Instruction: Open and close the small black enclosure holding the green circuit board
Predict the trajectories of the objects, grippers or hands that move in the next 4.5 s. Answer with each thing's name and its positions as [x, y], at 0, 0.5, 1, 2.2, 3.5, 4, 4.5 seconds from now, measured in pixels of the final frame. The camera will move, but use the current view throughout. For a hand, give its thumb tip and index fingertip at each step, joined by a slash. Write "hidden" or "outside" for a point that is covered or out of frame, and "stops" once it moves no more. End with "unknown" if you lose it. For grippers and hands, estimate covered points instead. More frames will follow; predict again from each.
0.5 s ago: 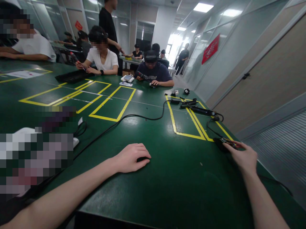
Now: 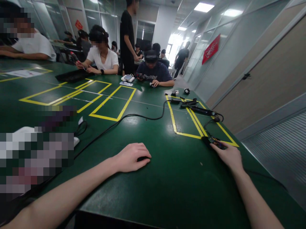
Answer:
green circuit board with power cord: [217, 142] [152, 163] [153, 161] [152, 156] [153, 165] [153, 163] [154, 163]
black enclosure base: [209, 142] [150, 174] [152, 170] [152, 170] [154, 169] [153, 167] [154, 166]
left hand: [150, 161]/[151, 162] [149, 166]/[153, 157] [148, 168]/[151, 157] [149, 159]/[150, 152] [147, 159]/[141, 163] [146, 161]/[139, 163] [148, 161]/[143, 162]
right hand: [209, 143]/[214, 144] [154, 168]/[149, 159] [154, 165]/[150, 157] [155, 159]/[153, 152] [164, 160]/[171, 168] [161, 162]/[164, 170] [162, 162]/[164, 170]

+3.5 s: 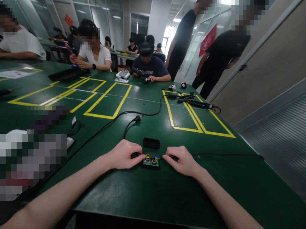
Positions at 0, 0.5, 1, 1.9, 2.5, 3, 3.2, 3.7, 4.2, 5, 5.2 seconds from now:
black enclosure lid: [152, 143] [152, 143] [152, 143] [152, 143] [151, 148] [153, 150] [152, 154] [151, 162] [151, 155] [151, 156] [154, 157]
left hand: [145, 156]/[139, 159] [144, 157]/[137, 160] [145, 158]/[140, 158] [142, 157]/[143, 155] [142, 157]/[147, 154] [142, 157]/[144, 159] [142, 158]/[138, 158] [143, 168]/[143, 161] [148, 161]/[148, 154] [151, 162]/[153, 152] [151, 161]/[154, 151]
right hand: [162, 155]/[168, 162] [159, 158]/[162, 165] [160, 157]/[162, 165] [160, 155]/[161, 158] [159, 150]/[154, 143] [157, 153]/[152, 151] [158, 161]/[153, 154] [154, 171]/[154, 163] [153, 162]/[149, 153] [154, 160]/[151, 154] [155, 161]/[152, 153]

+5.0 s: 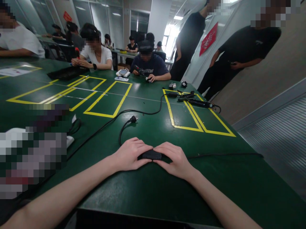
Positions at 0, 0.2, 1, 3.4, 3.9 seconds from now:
black enclosure base: [152, 158] [155, 159] [152, 156] [222, 137] [222, 139]
black enclosure lid: [152, 155] [155, 155] [152, 152] [222, 133] [231, 136]
right hand: [154, 159]/[151, 152] [155, 160]/[152, 151] [154, 158]/[152, 152] [220, 135]/[226, 134] [227, 138]/[231, 137]

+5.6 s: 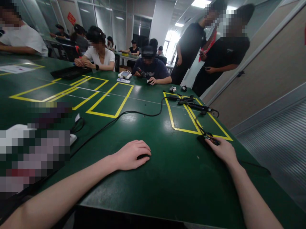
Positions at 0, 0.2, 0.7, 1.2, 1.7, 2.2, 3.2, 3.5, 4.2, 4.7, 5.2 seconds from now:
green circuit board with power cord: [209, 137] [188, 137] [151, 161] [151, 158] [152, 156] [152, 152] [152, 149] [153, 151] [152, 158] stops
black enclosure base: [204, 141] [184, 143] [151, 170] [151, 170] [151, 170] [151, 170] [151, 170] [151, 170] [153, 161] stops
left hand: [149, 158]/[151, 158] [149, 158]/[151, 159] [153, 166]/[151, 159] [149, 167]/[156, 149] [149, 164]/[154, 150] [150, 156]/[153, 149] [140, 146]/[142, 146] [140, 149]/[144, 150] [140, 158]/[144, 158] stops
right hand: [202, 139]/[205, 139] [185, 139]/[186, 138] [148, 167]/[145, 160] [149, 161]/[148, 155] [150, 160]/[149, 152] [153, 156]/[150, 150] [161, 149]/[157, 146] [161, 153]/[156, 150] [159, 159]/[158, 158] [158, 159]/[160, 162] [157, 161]/[161, 164]

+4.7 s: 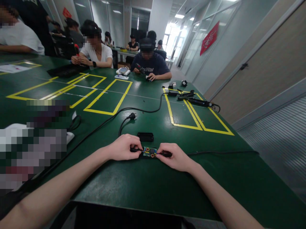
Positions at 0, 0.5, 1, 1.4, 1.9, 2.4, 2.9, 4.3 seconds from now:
black enclosure lid: [145, 137] [145, 137] [145, 137] [145, 137] [145, 137] [145, 137] [146, 136] [150, 145]
left hand: [139, 153]/[140, 154] [140, 154]/[141, 154] [139, 154]/[141, 156] [141, 156]/[141, 155] [141, 154]/[141, 155] [140, 151]/[139, 154] [144, 153]/[148, 143] [145, 163]/[155, 137]
right hand: [156, 155]/[159, 158] [156, 157]/[160, 160] [157, 154]/[156, 157] [156, 155]/[155, 157] [157, 154]/[155, 156] [157, 150]/[158, 154] [159, 145]/[157, 146] [157, 148]/[155, 141]

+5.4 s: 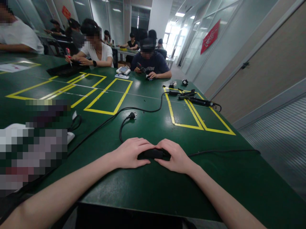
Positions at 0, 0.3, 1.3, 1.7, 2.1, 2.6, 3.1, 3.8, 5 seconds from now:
black enclosure base: [152, 156] [153, 154] [153, 153] [156, 151] [153, 148] [156, 151] [159, 145] [225, 124] [216, 135]
black enclosure lid: [153, 153] [153, 150] [153, 150] [156, 147] [153, 145] [156, 147] [159, 141] [225, 120] [222, 131]
left hand: [150, 159]/[155, 149] [151, 156]/[156, 147] [151, 154]/[156, 146] [150, 150]/[158, 144] [152, 153]/[152, 137] [152, 154]/[152, 146] [149, 142]/[151, 130] [143, 139]/[147, 130] [144, 141]/[147, 134]
right hand: [156, 158]/[155, 152] [155, 156]/[152, 150] [156, 152]/[154, 148] [157, 153]/[156, 145] [158, 151]/[158, 146] [156, 153]/[153, 147] [160, 146]/[155, 138] [224, 119]/[229, 121] [220, 133]/[221, 133]

